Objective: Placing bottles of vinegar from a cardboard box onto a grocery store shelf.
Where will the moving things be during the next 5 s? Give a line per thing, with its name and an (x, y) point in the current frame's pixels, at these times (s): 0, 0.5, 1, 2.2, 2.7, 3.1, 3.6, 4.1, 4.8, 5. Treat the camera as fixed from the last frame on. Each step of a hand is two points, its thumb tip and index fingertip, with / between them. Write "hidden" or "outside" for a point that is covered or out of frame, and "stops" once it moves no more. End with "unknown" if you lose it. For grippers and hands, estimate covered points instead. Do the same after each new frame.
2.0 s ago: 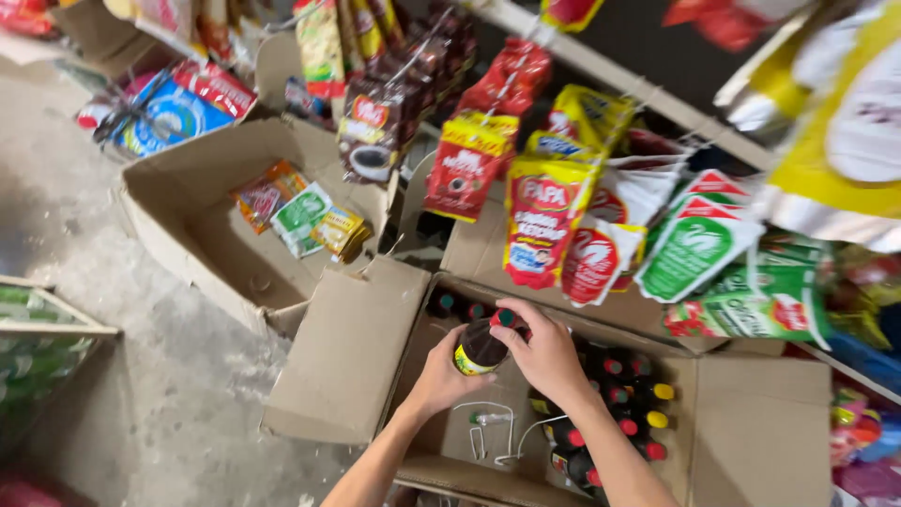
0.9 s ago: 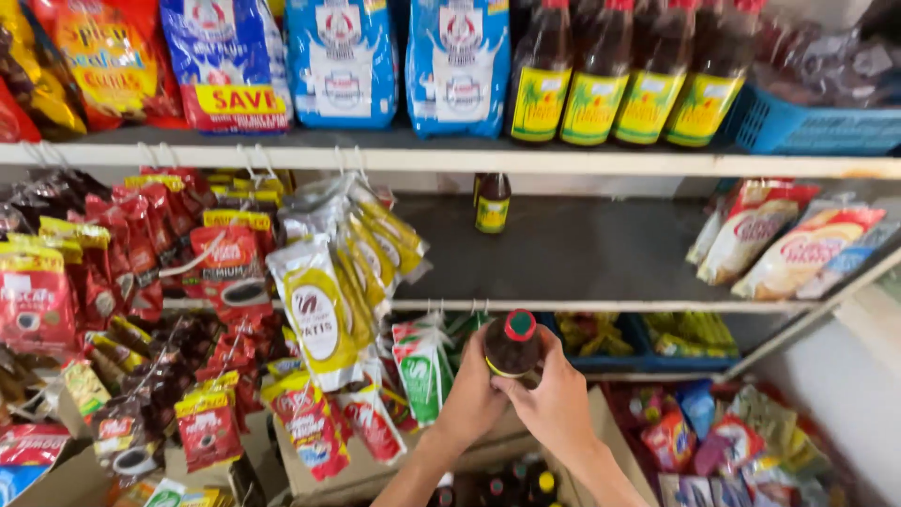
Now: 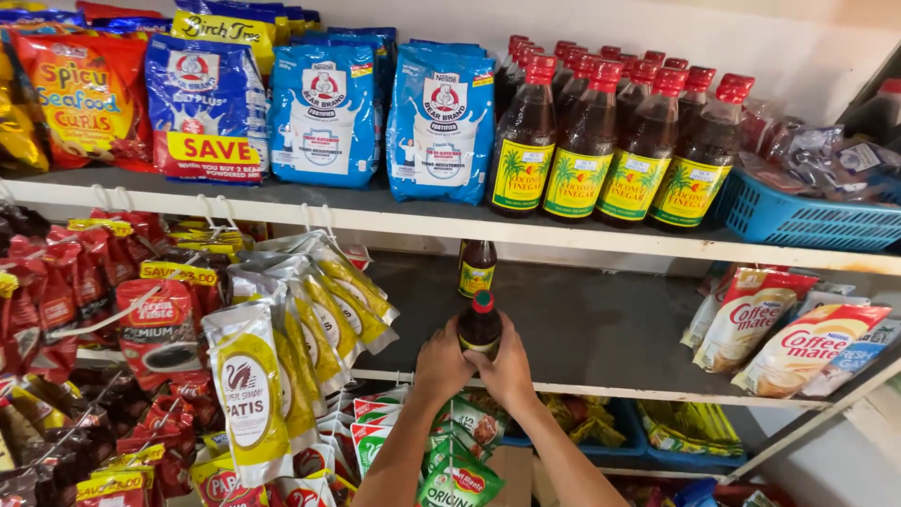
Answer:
red-capped vinegar bottle with yellow label: (480, 325) (480, 307) (481, 295) (481, 277) (486, 271) stops
left hand: (475, 353)/(457, 315) (478, 346)/(452, 295) (472, 351)/(451, 308) (467, 334)/(457, 296) (468, 337)/(450, 296) (424, 389)/(424, 367) outside outside outside outside
right hand: (469, 352)/(501, 309) (469, 340)/(498, 300) (470, 327)/(500, 293) (476, 309)/(502, 279) (487, 302)/(511, 284) (544, 389)/(551, 379) outside/(496, 499) outside outside outside

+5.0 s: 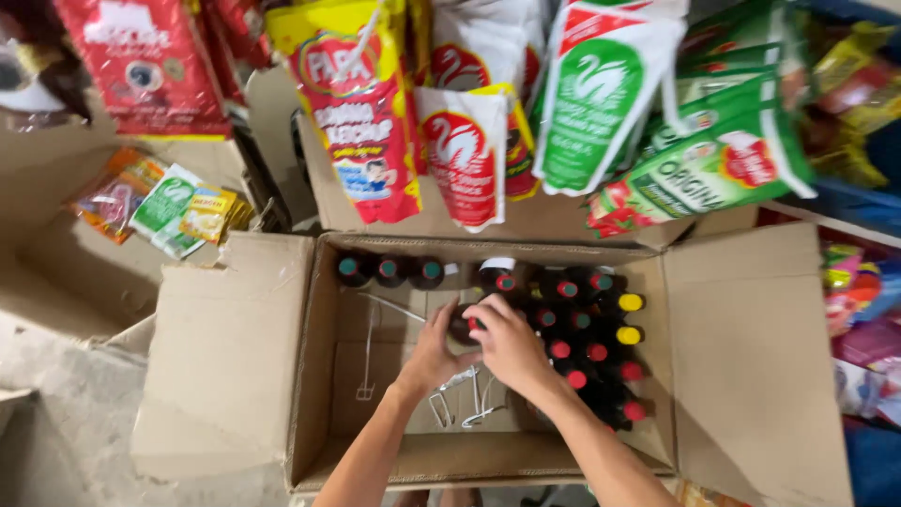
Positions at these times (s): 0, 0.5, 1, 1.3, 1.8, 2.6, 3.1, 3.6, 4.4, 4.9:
red-capped vinegar bottle with yellow label: (467, 325) (519, 359) (590, 359) (757, 320) outside outside outside outside outside outside
left hand: (478, 355)/(454, 295) (522, 394)/(510, 323) (581, 374)/(580, 292) (743, 377)/(717, 233) outside outside outside outside outside (696, 76)/(734, 22)
right hand: (477, 334)/(468, 316) (559, 382)/(566, 338) (607, 391)/(662, 346) (748, 354)/(887, 301) outside outside outside outside outside (870, 185)/(887, 170)

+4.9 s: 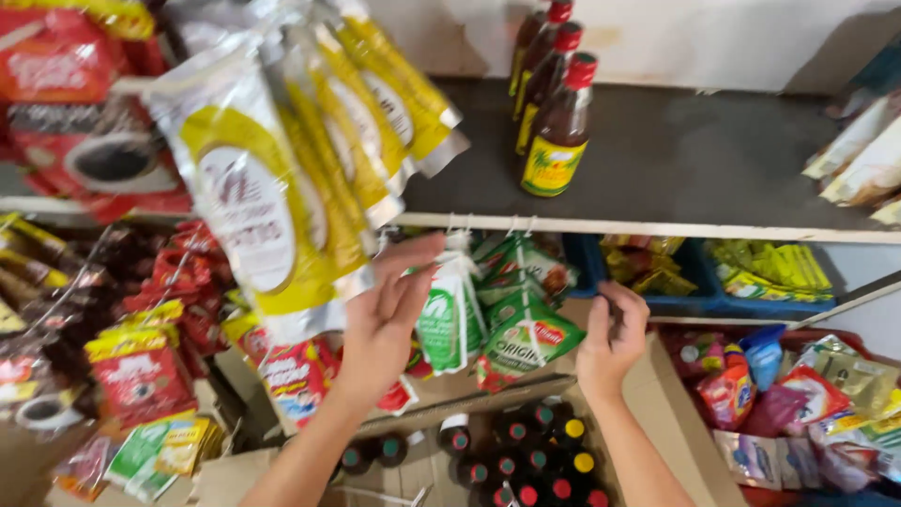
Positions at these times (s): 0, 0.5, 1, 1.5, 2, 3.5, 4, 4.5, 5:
red-capped vinegar bottle with yellow label: (312, 462) (312, 462) (312, 462) (312, 462) (314, 449) (550, 484) (732, 261) (678, 151) (663, 138)
left hand: (428, 291)/(433, 266) (316, 506)/(305, 493) (299, 505)/(294, 478) (324, 493)/(297, 455) (332, 490)/(303, 455) outside/(548, 426) (794, 308)/(718, 199) (641, 208)/(619, 181) (620, 239)/(613, 182)
right hand: (600, 302)/(605, 291) (560, 393)/(557, 387) (379, 459)/(382, 448) (320, 463)/(309, 432) (323, 450)/(313, 432) (584, 494)/(598, 449) (692, 326)/(736, 239) (659, 184)/(714, 149) (631, 176)/(693, 145)

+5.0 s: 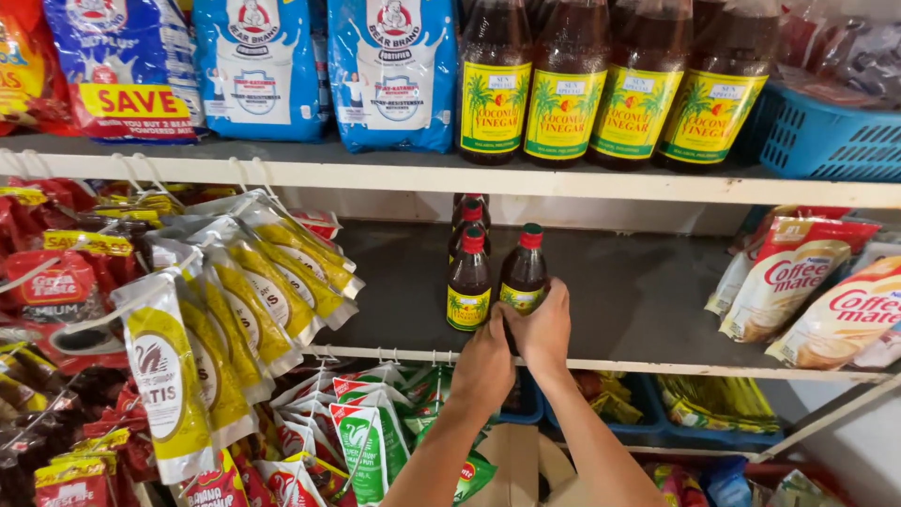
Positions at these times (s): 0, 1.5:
red-capped vinegar bottle with yellow label: (524, 275) (497, 239)
left hand: (502, 355)/(492, 308) (500, 352)/(494, 345)
right hand: (503, 304)/(549, 279) (492, 267)/(514, 256)

